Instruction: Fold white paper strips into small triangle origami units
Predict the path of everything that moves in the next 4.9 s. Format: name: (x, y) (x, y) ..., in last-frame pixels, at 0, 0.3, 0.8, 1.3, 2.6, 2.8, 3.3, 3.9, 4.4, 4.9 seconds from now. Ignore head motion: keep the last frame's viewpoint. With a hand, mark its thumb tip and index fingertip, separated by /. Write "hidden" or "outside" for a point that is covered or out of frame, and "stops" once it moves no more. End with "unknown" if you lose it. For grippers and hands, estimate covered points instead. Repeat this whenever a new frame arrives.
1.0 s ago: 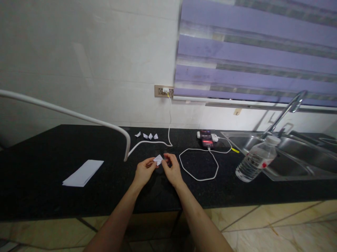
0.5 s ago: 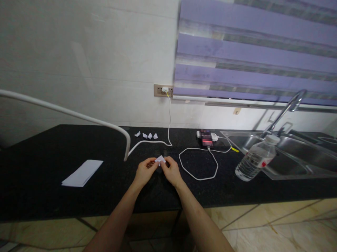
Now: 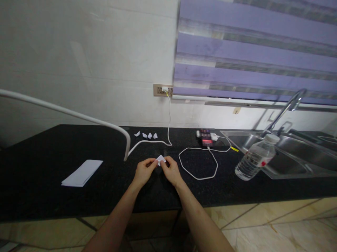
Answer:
right hand: (163, 161)/(160, 163) (163, 161)/(160, 163) (162, 160)/(163, 154) (162, 161)/(162, 159) (162, 162)/(160, 162) stops

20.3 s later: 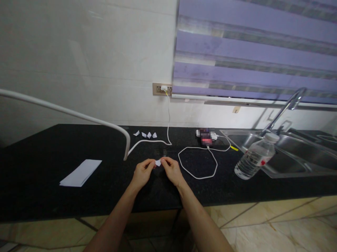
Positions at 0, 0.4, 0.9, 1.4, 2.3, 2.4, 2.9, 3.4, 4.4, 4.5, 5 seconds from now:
right hand: (163, 160)/(159, 161) (163, 160)/(160, 161) (160, 162)/(158, 163) (161, 162)/(158, 163) (163, 160)/(159, 162) (163, 160)/(160, 161) (164, 159)/(160, 159) (162, 161)/(161, 160) (157, 166)/(158, 158) stops

